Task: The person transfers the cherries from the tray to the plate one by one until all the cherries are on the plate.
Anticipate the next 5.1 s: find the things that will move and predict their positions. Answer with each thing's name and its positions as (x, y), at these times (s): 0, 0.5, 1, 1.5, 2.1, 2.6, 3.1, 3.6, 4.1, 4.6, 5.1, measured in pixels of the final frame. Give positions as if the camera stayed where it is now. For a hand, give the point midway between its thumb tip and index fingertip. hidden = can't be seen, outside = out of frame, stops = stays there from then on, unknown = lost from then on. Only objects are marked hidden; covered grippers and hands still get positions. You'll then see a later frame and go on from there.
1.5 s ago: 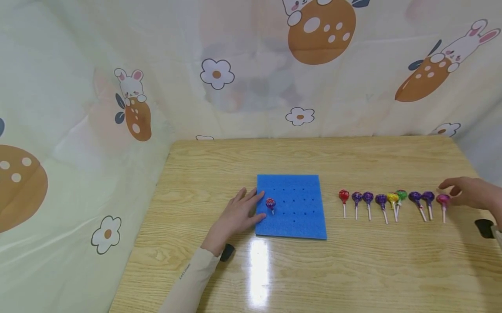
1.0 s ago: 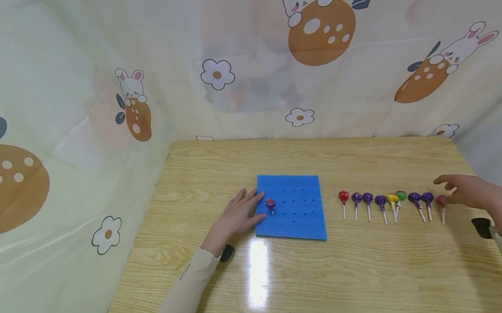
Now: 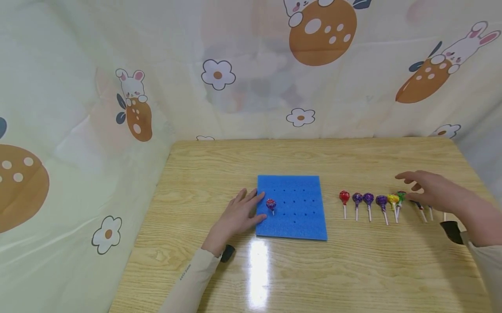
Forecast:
purple lollipop: (271, 204) (271, 204) (271, 204) (271, 204) (271, 204) (271, 204) (271, 204) (271, 204) (271, 201) (277, 194) (278, 195)
right hand: (403, 187) (383, 188) (365, 187) (344, 189) (317, 197) (295, 201) (282, 203) (278, 202) (278, 200) (283, 192) (285, 195)

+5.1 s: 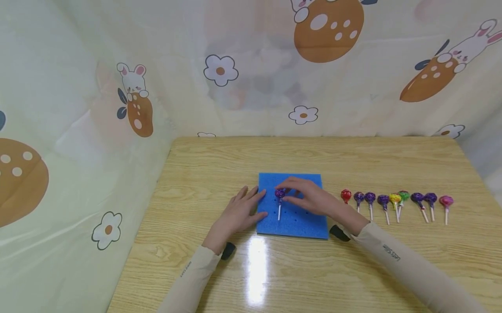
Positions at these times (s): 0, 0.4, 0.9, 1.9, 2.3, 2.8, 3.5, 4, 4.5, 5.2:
purple lollipop: (280, 193) (288, 194) (302, 192) (326, 194) (335, 191) (344, 192) (357, 194) (369, 197) (380, 201) (398, 201)
right hand: (287, 193) (294, 194) (308, 193) (332, 193) (340, 191) (349, 192) (362, 193) (374, 196) (383, 199) (400, 197)

